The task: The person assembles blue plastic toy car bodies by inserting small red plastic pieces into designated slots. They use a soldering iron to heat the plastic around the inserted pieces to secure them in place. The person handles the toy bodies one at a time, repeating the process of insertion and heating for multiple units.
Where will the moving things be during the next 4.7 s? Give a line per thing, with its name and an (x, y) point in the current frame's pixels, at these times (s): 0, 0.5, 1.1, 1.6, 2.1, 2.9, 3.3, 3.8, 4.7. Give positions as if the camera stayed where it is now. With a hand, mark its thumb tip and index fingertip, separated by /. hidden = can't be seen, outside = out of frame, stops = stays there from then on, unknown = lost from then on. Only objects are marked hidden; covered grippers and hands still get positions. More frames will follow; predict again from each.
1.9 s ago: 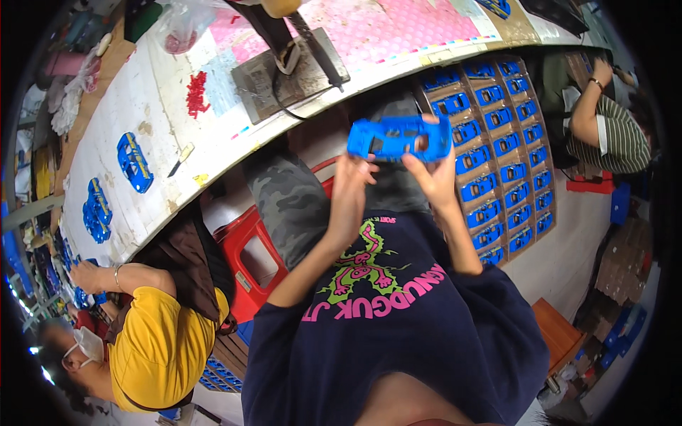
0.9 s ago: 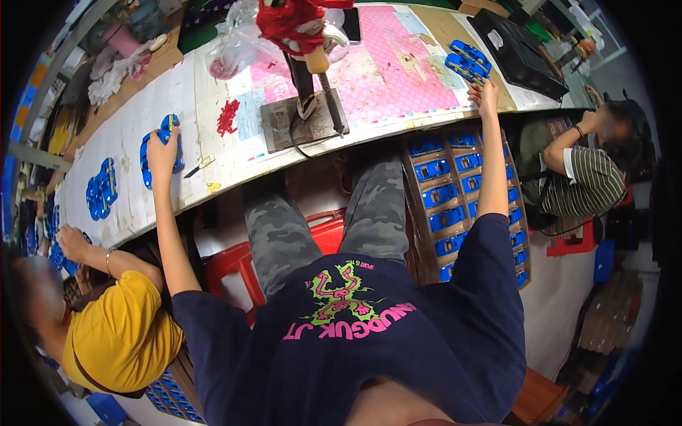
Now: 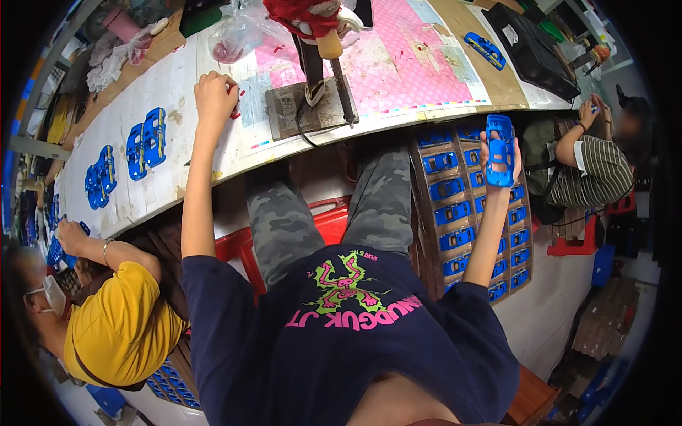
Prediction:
blue toy car body: (500, 150) (485, 180) (425, 225) (390, 254) (387, 256) (395, 278) (394, 270) (388, 266) (373, 270)
left hand: (235, 87)/(231, 85) (239, 92)/(238, 87) (239, 112)/(234, 106) (378, 233)/(379, 221) (374, 231)/(376, 227) (363, 210)/(369, 197) (373, 226)/(381, 206) (378, 244)/(384, 232) (371, 247)/(371, 228)
right hand: (518, 140)/(493, 131) (513, 170)/(488, 160) (418, 263)/(430, 214) (384, 280)/(400, 234) (381, 280)/(399, 233) (397, 305)/(402, 254) (395, 298)/(405, 246) (384, 285)/(400, 241) (388, 280)/(392, 249)

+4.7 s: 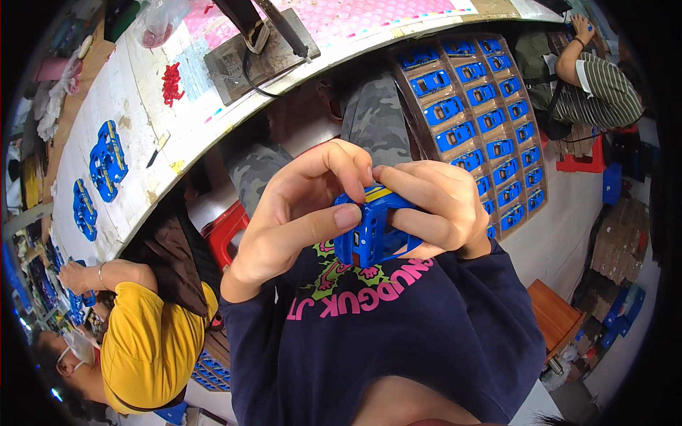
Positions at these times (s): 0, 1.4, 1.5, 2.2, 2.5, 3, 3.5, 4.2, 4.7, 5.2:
blue toy car body: (375, 227) (407, 248) (407, 246) (356, 140) (348, 97) (348, 55) stops
left hand: (355, 225)/(352, 194) (395, 286)/(393, 236) (393, 281)/(393, 236) (319, 139)/(307, 134) (309, 120)/(301, 120) (298, 97)/(304, 82) (289, 95)/(307, 70) stops
right hand: (393, 243)/(389, 210) (408, 275)/(389, 207) (410, 277)/(389, 207) (416, 122)/(357, 116) (358, 118)/(368, 79) (345, 83)/(369, 38) (341, 88)/(368, 23) stops

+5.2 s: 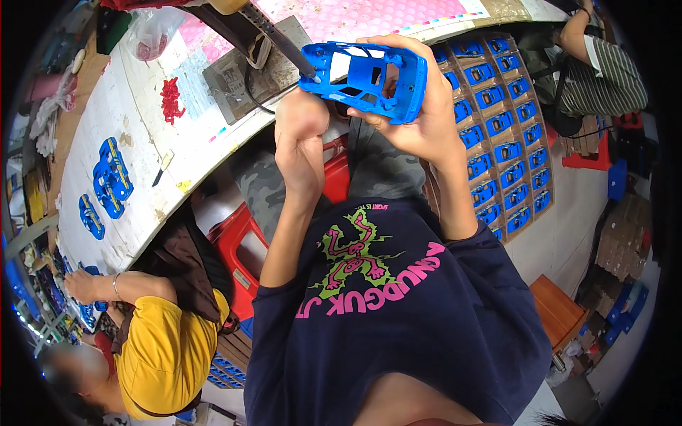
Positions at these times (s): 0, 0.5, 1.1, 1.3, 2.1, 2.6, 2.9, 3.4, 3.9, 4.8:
blue toy car body: (362, 80) (363, 81) (359, 82) (373, 110) (290, 217) (117, 142) (118, 151) (105, 173) (110, 178) (110, 178)
blue toy car body: hidden hidden hidden hidden outside outside outside outside outside (416, 204)
left hand: (300, 114)/(316, 84) (302, 113)/(316, 82) (305, 117)/(321, 90) (331, 138)/(335, 114) (259, 239)/(262, 180) (124, 124)/(104, 131) (128, 136)/(107, 141) (119, 144)/(107, 143) (176, 80)/(174, 75) (320, 181)/(316, 159)
right hand: (351, 111)/(381, 39) (351, 111)/(381, 40) (351, 112)/(374, 47) (367, 136)/(387, 82) (300, 253)/(319, 186) (359, 178)/(355, 166) (426, 62)/(433, 48) outside outside (397, 242)/(438, 170)

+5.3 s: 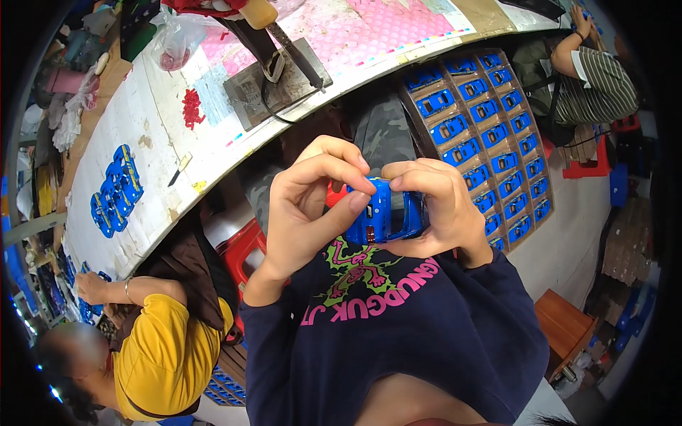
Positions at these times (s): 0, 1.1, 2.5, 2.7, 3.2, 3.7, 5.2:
blue toy car body: (382, 212) (374, 218) (396, 250) (400, 252) (386, 221) (355, 144) (361, 88)
small red plastic piece: hidden (354, 181) (391, 240) (396, 246) hidden hidden hidden
left hand: (366, 202)/(367, 188) (352, 205)/(352, 195) (405, 286)/(385, 214) (408, 288)/(390, 230) (363, 222)/(367, 192) (324, 154)/(311, 152) (296, 116)/(319, 92)
right hand: (383, 242)/(395, 180) (384, 247)/(379, 194) (413, 260)/(393, 214) (415, 258)/(396, 218) (410, 249)/(370, 185) (412, 145)/(372, 130) (356, 118)/(378, 59)

